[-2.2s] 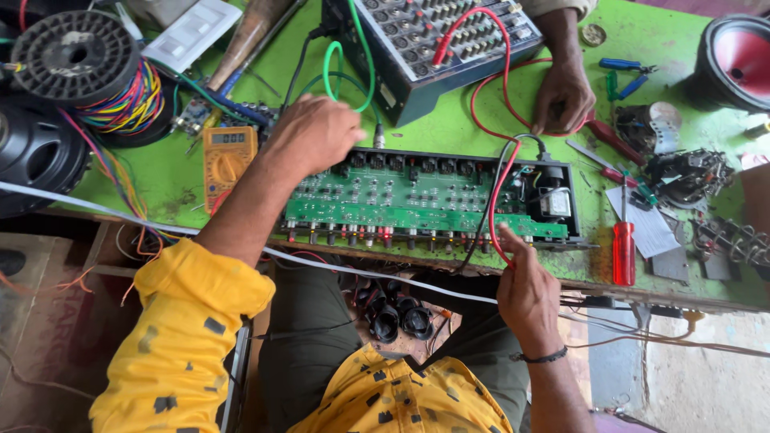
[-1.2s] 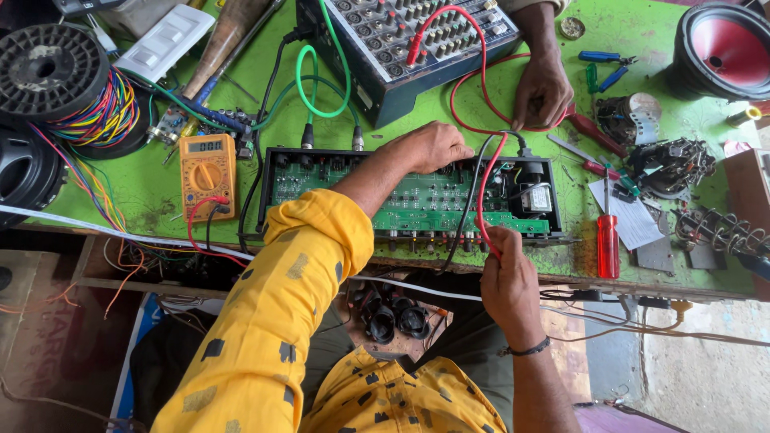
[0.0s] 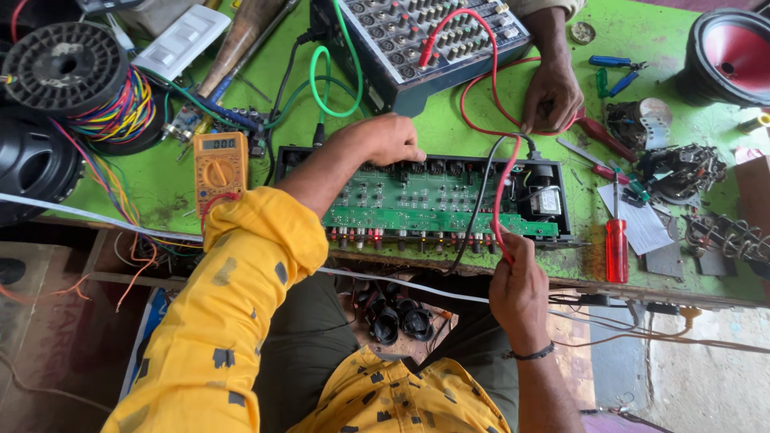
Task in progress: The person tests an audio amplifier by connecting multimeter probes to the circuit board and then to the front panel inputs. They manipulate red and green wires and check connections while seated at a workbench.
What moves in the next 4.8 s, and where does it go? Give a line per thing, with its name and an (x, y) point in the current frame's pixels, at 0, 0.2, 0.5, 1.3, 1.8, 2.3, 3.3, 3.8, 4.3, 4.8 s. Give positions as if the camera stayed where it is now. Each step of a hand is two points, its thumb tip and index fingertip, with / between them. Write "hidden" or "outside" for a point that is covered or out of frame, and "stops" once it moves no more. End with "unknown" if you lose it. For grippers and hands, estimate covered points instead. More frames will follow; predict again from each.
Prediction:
red audio cable: (507, 171) (499, 171) (497, 170) (485, 170) (477, 173) (491, 172) (485, 166) (485, 164) (468, 155) (459, 156)
left hand: (426, 158)/(395, 158) (419, 161)/(388, 156) (418, 158)/(393, 154) (414, 159)/(386, 161) (410, 160)/(385, 159) (308, 128)/(291, 133) (321, 145)/(316, 153) (323, 145)/(324, 145) (297, 162)/(313, 151) (320, 202)/(328, 185)
right hand: (505, 256)/(502, 237) (502, 259)/(497, 239) (498, 256)/(493, 238) (489, 260)/(478, 226) (483, 262)/(471, 230) (485, 260)/(476, 233) (482, 257)/(472, 231) (482, 256)/(472, 226) (446, 271)/(443, 229) (402, 269)/(397, 239)

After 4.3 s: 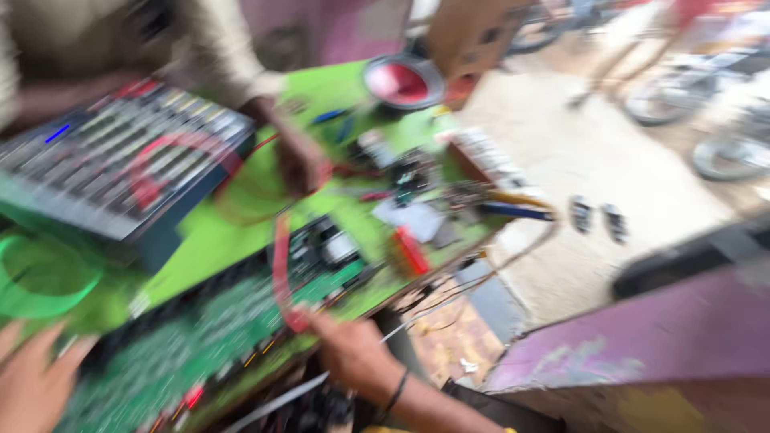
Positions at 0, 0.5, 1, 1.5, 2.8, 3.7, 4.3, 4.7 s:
red audio cable: (282, 235) (270, 244) (242, 260) (245, 246) (225, 246) (228, 256) (221, 253) (230, 252)
left hand: (100, 350)/(114, 325) (158, 371)/(157, 348) (189, 404)/(179, 384) (235, 388)/(221, 370) (231, 423)/(193, 428) (220, 428)/outside (213, 426)/outside (215, 430)/outside
right hand: (328, 340)/(302, 307) (283, 373)/(259, 351) (245, 409)/(212, 371) (250, 387)/(219, 363) (260, 364)/(232, 337) (239, 405)/(219, 398) outside outside/(223, 432)

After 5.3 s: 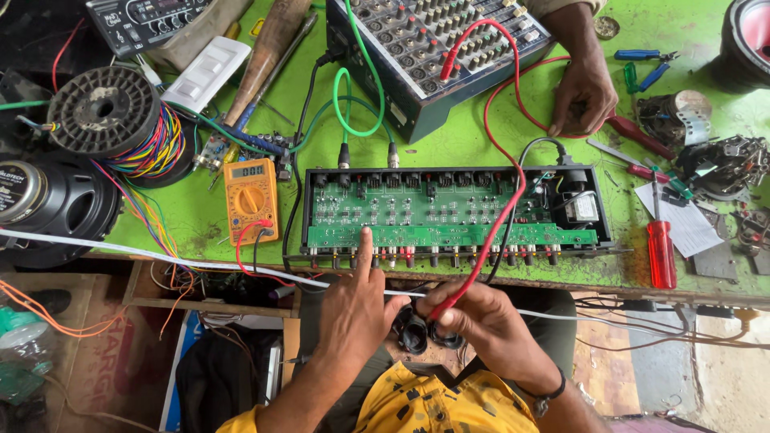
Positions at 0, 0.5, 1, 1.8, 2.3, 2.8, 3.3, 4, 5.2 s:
red audio cable: (520, 170) (522, 171) (477, 159) (464, 152) (463, 154) (467, 156) (455, 170) (425, 153) (458, 121)
black rack amplifier with green circuit board: (452, 212) (452, 212) (452, 212) (452, 212) (452, 212) (452, 212) (452, 212) (452, 212) (471, 212)
left hand: (408, 301)/(374, 287) (413, 304)/(410, 282) (244, 209)/(262, 195) (262, 203)/(286, 205) (265, 206)/(292, 204) (271, 222)/(297, 221) (249, 266)/(297, 208) (251, 213)/(246, 195) (345, 154)/(329, 186)
right hand: (445, 316)/(433, 304) (452, 279)/(449, 263) (412, 318)/(401, 296) (409, 324)/(405, 304) (408, 326)/(403, 308) (427, 179)/(428, 168) (371, 163)/(386, 162) (513, 109)/(525, 106) (638, 235)/(616, 247)

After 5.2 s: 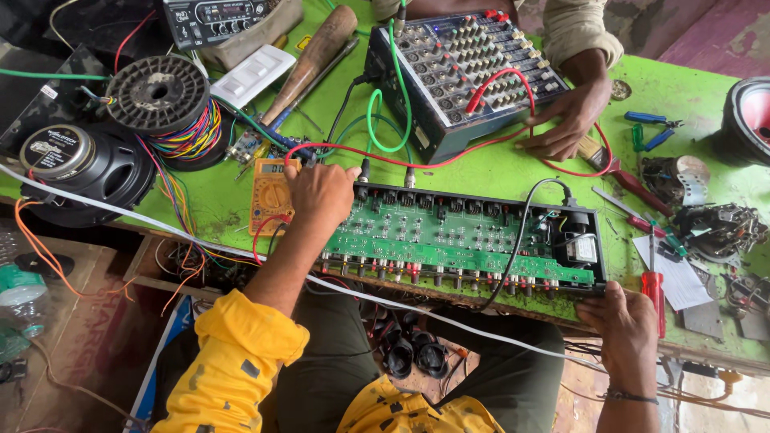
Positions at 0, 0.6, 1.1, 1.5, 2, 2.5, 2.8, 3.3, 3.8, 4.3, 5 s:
red audio cable: (463, 154) (458, 145) (457, 137) (427, 123) (405, 128) (380, 51) (381, 67) (388, 104) (392, 105) (392, 106) (404, 105)
black rack amplifier with green circuit board: (464, 238) (467, 232) (474, 232) (470, 218) (468, 217) (465, 221) (465, 222) (466, 223) (464, 221) (464, 223) (466, 231)
left hand: (356, 168)/(337, 195) (342, 155)/(331, 161) (366, 145)/(338, 175) (339, 132)/(316, 154) (311, 143)/(303, 150) (291, 155)/(296, 168) (279, 177)/(293, 170) (277, 176)/(281, 183) (276, 185)/(283, 183) (275, 192)/(284, 186) (286, 193)/(291, 190)
right hand: (617, 283)/(597, 292) (614, 274)/(596, 276) (615, 282)/(615, 272) (594, 265)/(591, 260) (582, 263)/(583, 259) (578, 262)/(580, 257) (579, 263)/(580, 257) (577, 261)/(579, 255) (578, 259)/(579, 257) (575, 256)/(576, 254) (576, 252)/(573, 250)

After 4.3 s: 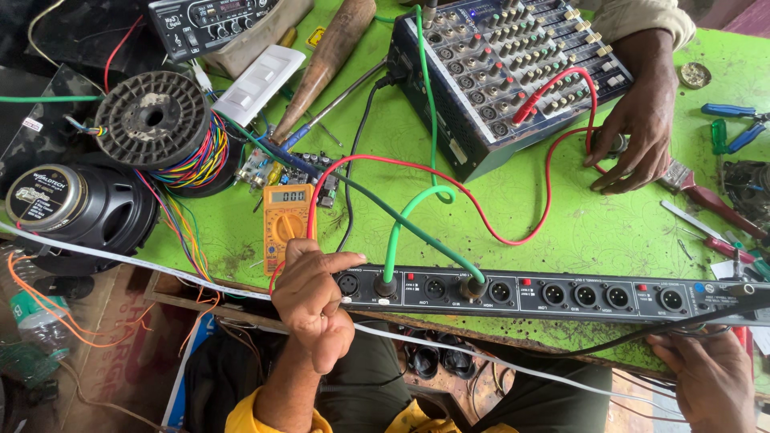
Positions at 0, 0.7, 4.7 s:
red audio cable: (475, 202) (487, 190) (457, 168)
black rack amplifier with green circuit board: (539, 296) (544, 302) (524, 316)
left hand: (318, 371)/(323, 311) (334, 369)/(333, 314) (344, 333)/(324, 332)
right hand: (679, 332)/(680, 328) (680, 325)/(675, 321) (709, 320)/(700, 318)

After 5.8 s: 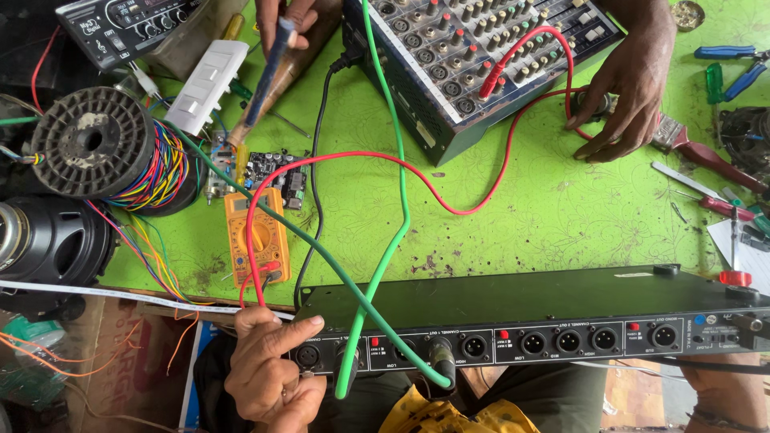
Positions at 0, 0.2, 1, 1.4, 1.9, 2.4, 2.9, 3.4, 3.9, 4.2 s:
red audio cable: (427, 183) (426, 183) (427, 183) (431, 186) (439, 193) (447, 207) (442, 210) (425, 220) (391, 236) (362, 260)
black rack amplifier with green circuit board: (523, 319) (523, 320) (520, 320) (523, 320) (525, 326) (524, 333) (524, 331) (524, 335) (528, 341) (527, 357)
left hand: (311, 364)/(282, 380) (311, 363)/(282, 379) (304, 369)/(285, 382) (305, 373)/(285, 387) (306, 374)/(282, 388) (314, 416)/(290, 403) outside/(295, 380) outside/(285, 383) outside/(274, 402) (267, 427)/(254, 408)
right hand: (718, 298)/(703, 298) (713, 300)/(702, 300) (712, 301)/(701, 298) (724, 299)/(700, 295) (721, 305)/(703, 302) (714, 316)/(705, 309) (714, 314)/(707, 309) (721, 310)/(706, 312) (705, 324)/(703, 316) (710, 364)/(756, 362)

